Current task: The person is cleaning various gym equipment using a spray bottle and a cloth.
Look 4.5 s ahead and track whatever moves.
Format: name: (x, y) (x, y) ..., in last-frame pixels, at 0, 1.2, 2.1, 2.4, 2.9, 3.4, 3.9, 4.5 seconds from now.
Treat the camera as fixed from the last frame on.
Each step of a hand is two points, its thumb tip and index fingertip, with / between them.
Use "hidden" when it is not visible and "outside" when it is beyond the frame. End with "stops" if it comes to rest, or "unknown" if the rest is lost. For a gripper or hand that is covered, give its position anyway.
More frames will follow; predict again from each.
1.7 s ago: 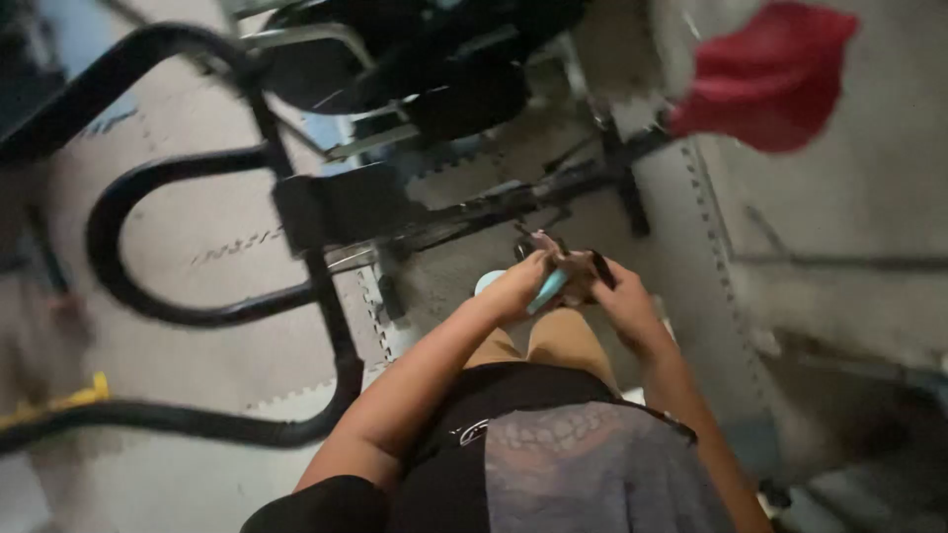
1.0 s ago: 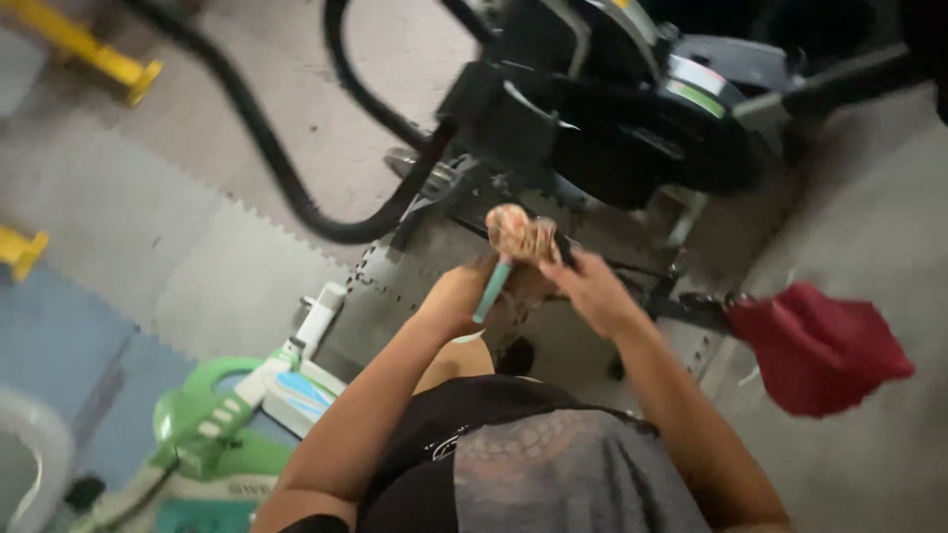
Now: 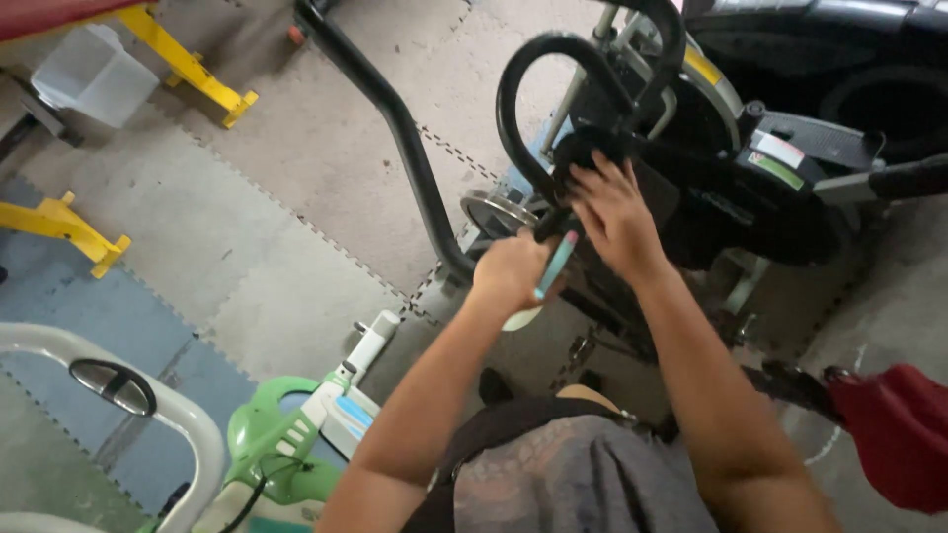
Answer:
spray bottle with blue and pink nozzle: (538, 290) (577, 287) (567, 297) (556, 283) stops
black and patterned cleaning cloth: (590, 163) (638, 195) (644, 179) (645, 173) (659, 184) (624, 125) (620, 78) (665, 143)
left hand: (562, 285)/(550, 246) (586, 268)/(554, 244) (577, 273)/(557, 240) stops
right hand: (580, 204)/(572, 193) (647, 215)/(638, 195) (648, 213)/(659, 175) (641, 221)/(641, 175) (665, 212)/(659, 176) (642, 135)/(630, 106) (625, 76)/(625, 54) (653, 182)/(660, 152)

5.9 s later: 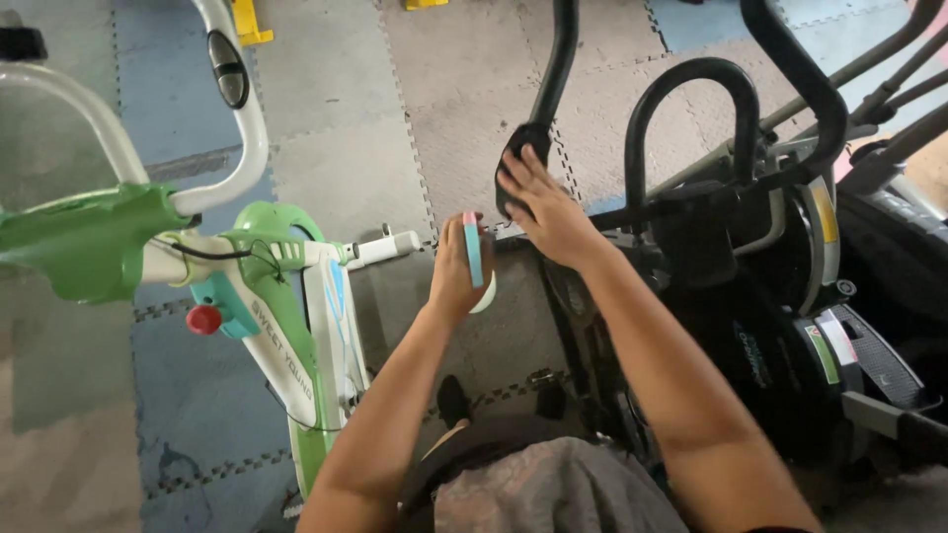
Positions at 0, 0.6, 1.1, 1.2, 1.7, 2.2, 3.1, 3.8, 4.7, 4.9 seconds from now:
spray bottle with blue and pink nozzle: (477, 275) (498, 212) (489, 216) (488, 215) (488, 218) (508, 266) (550, 316) (655, 300) (677, 283) (686, 281)
black and patterned cleaning cloth: (523, 163) (556, 55) outside outside (539, 67) (540, 193) (625, 243) (724, 239) (741, 155) (726, 118)
left hand: (484, 242)/(476, 217) (538, 190)/(512, 158) (536, 195)/(516, 161) (536, 195)/(518, 163) (533, 194)/(511, 157) (528, 246)/(519, 200) (579, 307)/(587, 280) (681, 285)/(704, 253) (718, 264)/(716, 244) (726, 267)/(722, 248)
right hand: (510, 206)/(501, 169) (528, 97)/(536, 40) outside outside (527, 106)/(532, 74) (535, 235)/(538, 198) (647, 259)/(629, 245) (678, 274)/(719, 239) (727, 189)/(746, 152) (732, 143)/(722, 137)

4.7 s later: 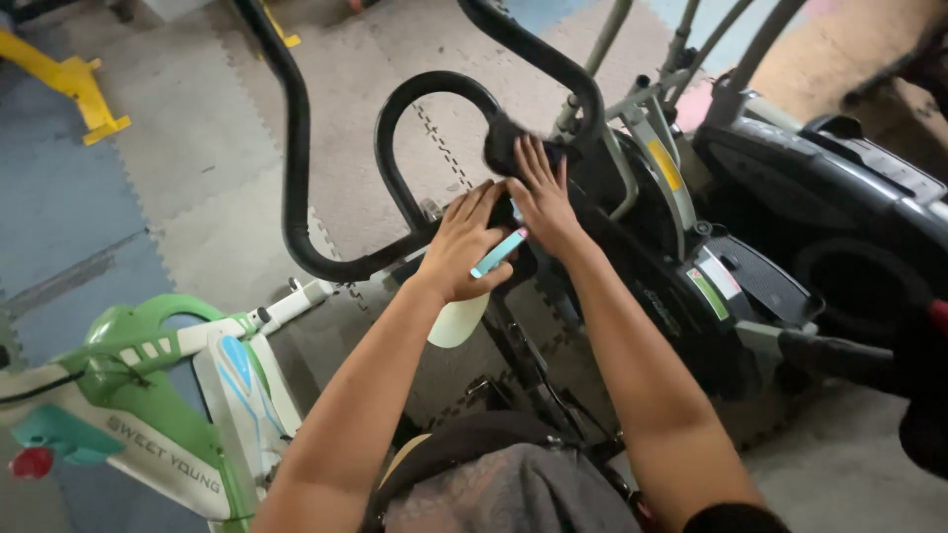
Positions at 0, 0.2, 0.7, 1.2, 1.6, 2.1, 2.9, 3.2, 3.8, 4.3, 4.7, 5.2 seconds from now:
spray bottle with blue and pink nozzle: (474, 293) (474, 292) (470, 291) (466, 289) (464, 287) (466, 288) (471, 285) (468, 288) (460, 289) (430, 319) (444, 362) (452, 395)
black and patterned cleaning cloth: (514, 148) (496, 114) (526, 167) (541, 176) (609, 165) (578, 90) outside (545, 50) (521, 190) (524, 327) (485, 327) (486, 342)
left hand: (504, 265)/(502, 244) (504, 268)/(502, 249) (506, 266)/(503, 246) (499, 270)/(501, 242) (499, 273)/(511, 241) (496, 272)/(502, 243) (499, 267)/(502, 241) (497, 271)/(501, 243) (493, 275)/(507, 239) (457, 318)/(470, 292) (473, 356)/(476, 317) (471, 386)/(471, 359)
right hand: (514, 183)/(519, 143) (506, 137)/(505, 131) (542, 217)/(523, 183) (550, 213)/(551, 189) (605, 181)/(590, 175) (566, 128)/(575, 84) (463, 29)/outside (547, 96)/(546, 52) (535, 214)/(520, 210) (552, 329)/(536, 314) (487, 341)/(480, 340) (512, 350)/(496, 354)

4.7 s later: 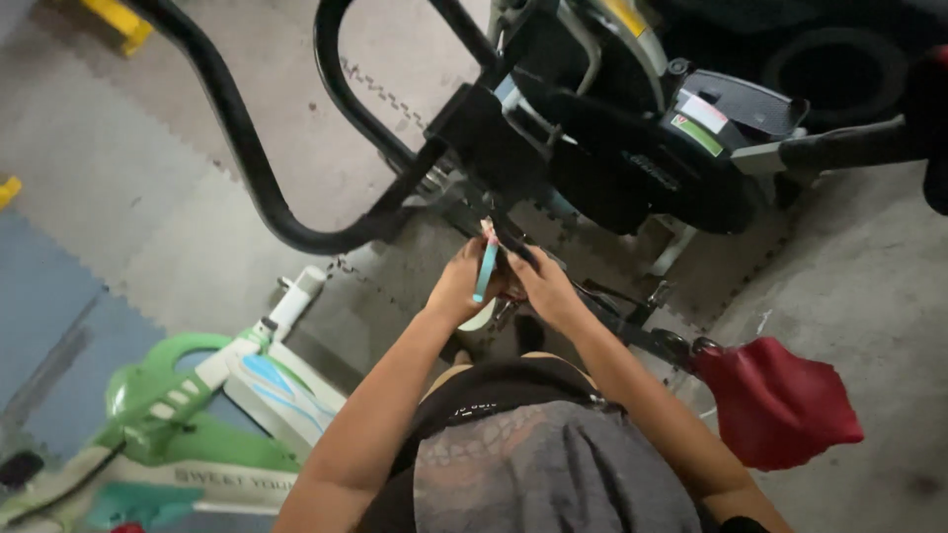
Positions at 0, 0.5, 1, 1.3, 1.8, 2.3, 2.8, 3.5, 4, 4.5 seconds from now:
spray bottle with blue and pink nozzle: (478, 293) (496, 322) (501, 311) (510, 301) (522, 298) (521, 296) (523, 296) (532, 293) (487, 311) (430, 331)
black and patterned cleaning cloth: (505, 244) (509, 259) (510, 218) (550, 247) (493, 211) (477, 210) (547, 274) (568, 283) (527, 316) (490, 302)
left hand: (505, 277)/(494, 238) (512, 306)/(501, 282) (512, 302)/(501, 274) (522, 294)/(513, 267) (530, 293)/(525, 268) (532, 294)/(525, 272) (533, 293)/(527, 269) (542, 296)/(542, 271) (506, 321)/(511, 294) (452, 339)/(457, 312)
right hand: (512, 258)/(504, 260) (537, 259)/(522, 268) (508, 234)/(500, 208) (560, 258)/(552, 244) (511, 231)/(496, 212) (492, 216)/(480, 228) (552, 273)/(550, 293) (575, 289)/(567, 286) (546, 315)/(536, 326) (520, 301)/(504, 297)

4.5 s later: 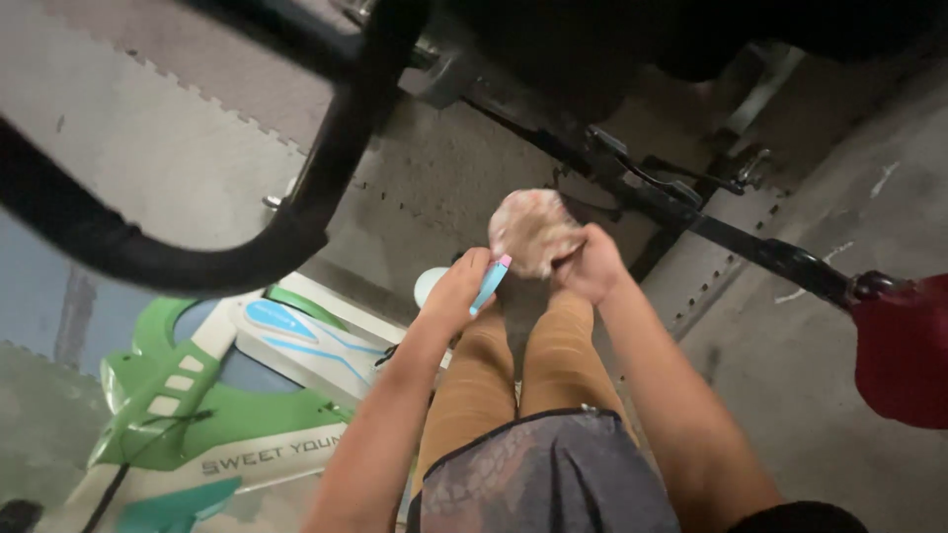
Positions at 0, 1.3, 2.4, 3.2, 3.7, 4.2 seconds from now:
spray bottle with blue and pink nozzle: (459, 290) (489, 282) (438, 318) (511, 260) (591, 160) (580, 132)
black and patterned cleaning cloth: (533, 232) (559, 187) hidden (548, 169) outside (464, 3)
left hand: (490, 295)/(492, 261) (520, 275)/(507, 241) (458, 302)/(430, 282) (553, 235)/(537, 202) (601, 166)/(587, 135) (590, 130)/(580, 106)
right hand: (576, 226)/(552, 225) (598, 211)/(577, 203) (415, 124)/(385, 96) (594, 184)/(583, 195) outside outside

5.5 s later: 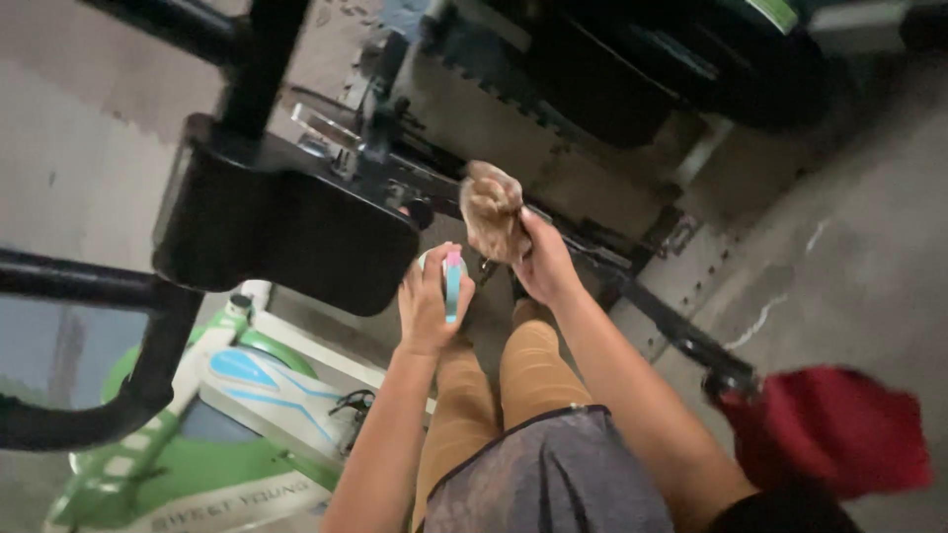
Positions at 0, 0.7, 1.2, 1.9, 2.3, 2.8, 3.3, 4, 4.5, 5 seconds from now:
spray bottle with blue and pink nozzle: (446, 286) (455, 334) (471, 299) (493, 292) (488, 280) (473, 271) (477, 269) (512, 303) (518, 314) (509, 314)
black and patterned cleaning cloth: (493, 212) (512, 299) (502, 220) (569, 237) (601, 248) (456, 172) (536, 220) (628, 260) (620, 257) (567, 313)
left hand: (464, 279)/(451, 250) (463, 348)/(487, 315) (486, 301)/(489, 273) (503, 296)/(515, 267) (498, 282)/(505, 255) (480, 262)/(479, 245) (488, 262)/(483, 243) (526, 304)/(529, 282) (523, 329)/(544, 301) (515, 331)/(532, 302)
right hand: (524, 214)/(498, 208) (527, 325)/(508, 316) (508, 256)/(507, 222) (546, 270)/(562, 244) (580, 268)/(589, 250) (464, 185)/(465, 181) (536, 223)/(544, 220) (607, 276)/(613, 258) (596, 275)/(608, 258) (585, 321)/(583, 317)

